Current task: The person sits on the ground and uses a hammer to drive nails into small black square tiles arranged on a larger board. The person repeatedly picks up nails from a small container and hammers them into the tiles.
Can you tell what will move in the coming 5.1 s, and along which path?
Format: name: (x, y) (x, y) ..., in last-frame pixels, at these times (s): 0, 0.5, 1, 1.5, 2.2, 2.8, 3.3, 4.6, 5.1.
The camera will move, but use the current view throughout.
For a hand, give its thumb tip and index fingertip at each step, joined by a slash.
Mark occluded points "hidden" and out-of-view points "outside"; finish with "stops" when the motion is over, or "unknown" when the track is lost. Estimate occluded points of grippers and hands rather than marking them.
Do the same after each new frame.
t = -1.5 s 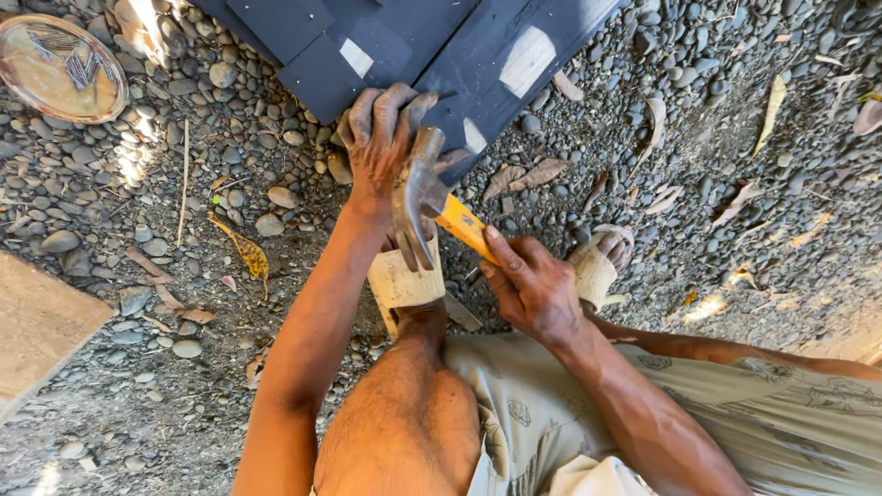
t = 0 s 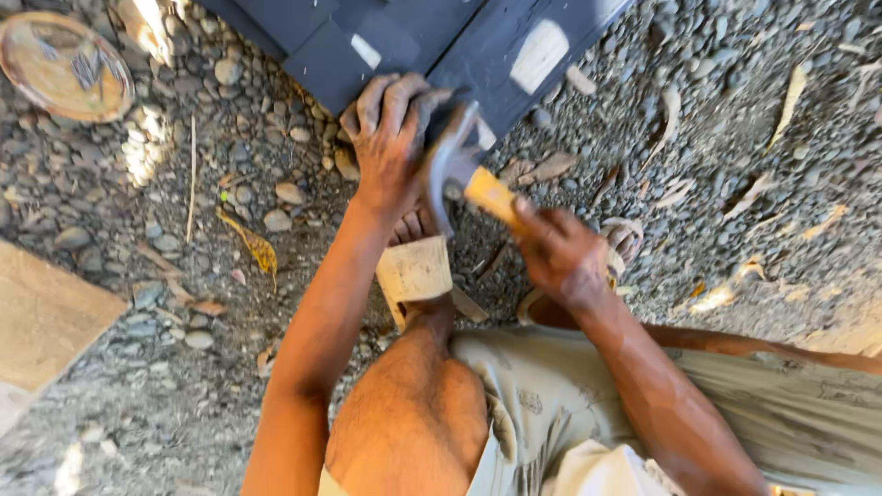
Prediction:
claw hammer with orange and black handle: (489, 194) (496, 202) (558, 181) (565, 184) stops
left hand: (467, 143)/(441, 101) (460, 141)/(443, 96) (464, 144)/(457, 95) (451, 150)/(449, 120) (105, 93)/(78, 81) (141, 135)/(114, 109) (411, 168)/(411, 160) (436, 119)/(432, 109) (438, 117)/(431, 109)
right hand: (514, 241)/(515, 212) (521, 244)/(526, 209) (550, 222)/(554, 188) (552, 224)/(552, 208) (554, 224)/(555, 206) (551, 223)/(554, 198) stops

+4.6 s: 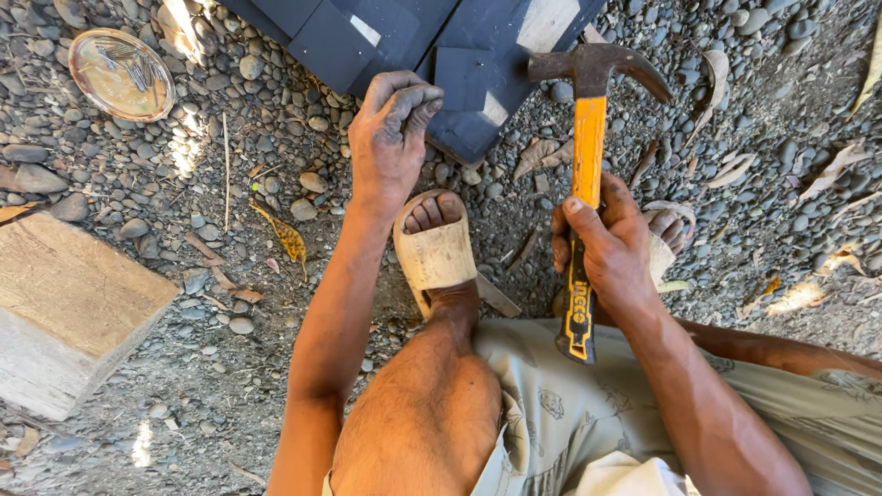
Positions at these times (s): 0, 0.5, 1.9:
claw hammer with orange and black handle: (587, 163) (585, 162) (556, 199)
right hand: (572, 200)/(577, 176) (571, 202)/(574, 177) (545, 236)/(563, 205)

